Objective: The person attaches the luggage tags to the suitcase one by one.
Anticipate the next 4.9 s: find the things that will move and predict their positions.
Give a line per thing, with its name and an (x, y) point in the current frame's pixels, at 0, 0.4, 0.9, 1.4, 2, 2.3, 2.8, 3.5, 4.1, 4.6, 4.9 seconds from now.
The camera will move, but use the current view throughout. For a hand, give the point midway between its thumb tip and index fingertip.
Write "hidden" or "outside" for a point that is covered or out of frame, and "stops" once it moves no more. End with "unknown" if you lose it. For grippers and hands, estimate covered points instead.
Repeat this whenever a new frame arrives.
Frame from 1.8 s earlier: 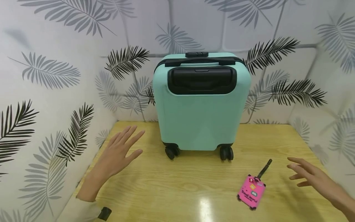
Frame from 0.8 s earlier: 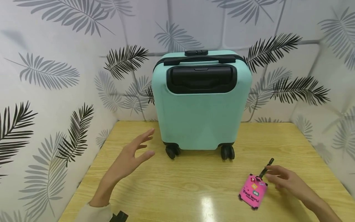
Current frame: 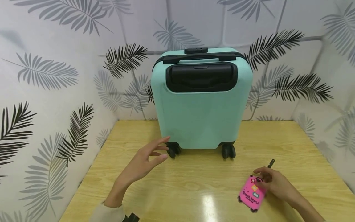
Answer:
pink luggage tag: (252, 193) (251, 190) (252, 186) (253, 180) (250, 177) (242, 173) (239, 171) (244, 164) (230, 155) (228, 146) (222, 138)
left hand: (170, 144) (173, 146) (177, 149) (183, 151) (195, 153) (206, 152) (215, 144) (216, 142) (213, 128) (211, 121) (212, 116)
right hand: (249, 173) (250, 171) (250, 168) (252, 161) (247, 155) (241, 151) (236, 147) (229, 141) (227, 131) (226, 123) (224, 119)

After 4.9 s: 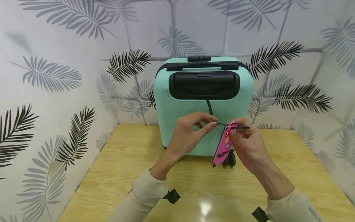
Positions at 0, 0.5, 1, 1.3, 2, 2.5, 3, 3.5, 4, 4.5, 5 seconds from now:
pink luggage tag: (224, 146) (220, 130) (218, 115) (216, 102) (219, 90) (217, 86) (216, 87) (212, 84) (211, 86) stops
left hand: (214, 123) (214, 113) (211, 98) (209, 87) (204, 73) (194, 64) (194, 62) (197, 64) (200, 64) (196, 65) (202, 64)
right hand: (227, 126) (224, 112) (221, 98) (219, 87) (219, 75) (215, 73) (213, 73) (211, 72) (208, 73) stops

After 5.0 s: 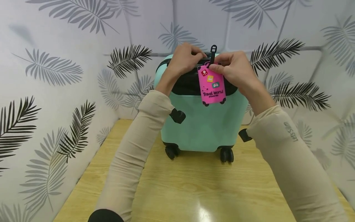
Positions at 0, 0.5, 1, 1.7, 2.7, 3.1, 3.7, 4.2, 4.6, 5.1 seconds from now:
pink luggage tag: (212, 84) (212, 85) (217, 83) (212, 83) (206, 80) stops
left hand: (203, 61) (204, 58) (202, 54) (202, 55) (202, 56) (199, 52) (199, 51) (200, 53) (201, 54) (202, 56)
right hand: (208, 70) (207, 70) (208, 65) (211, 66) (207, 63) (204, 60) stops

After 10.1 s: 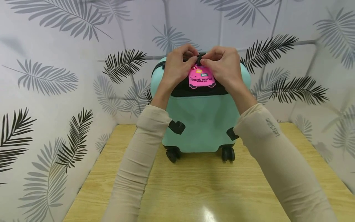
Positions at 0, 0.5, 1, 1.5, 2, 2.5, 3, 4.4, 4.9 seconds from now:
right hand: (199, 65) (200, 65) (201, 65) (203, 61) (204, 57) (199, 58) (199, 59) (203, 58) (202, 57)

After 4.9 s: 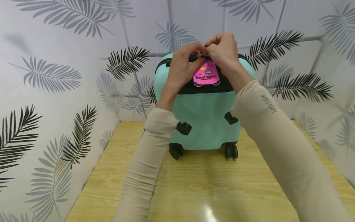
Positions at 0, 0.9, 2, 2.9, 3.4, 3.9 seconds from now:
left hand: (204, 61) (200, 59) (202, 61) (196, 56) (194, 52) (178, 61)
right hand: (206, 54) (204, 48) (205, 50) (213, 45) (220, 47) (243, 53)

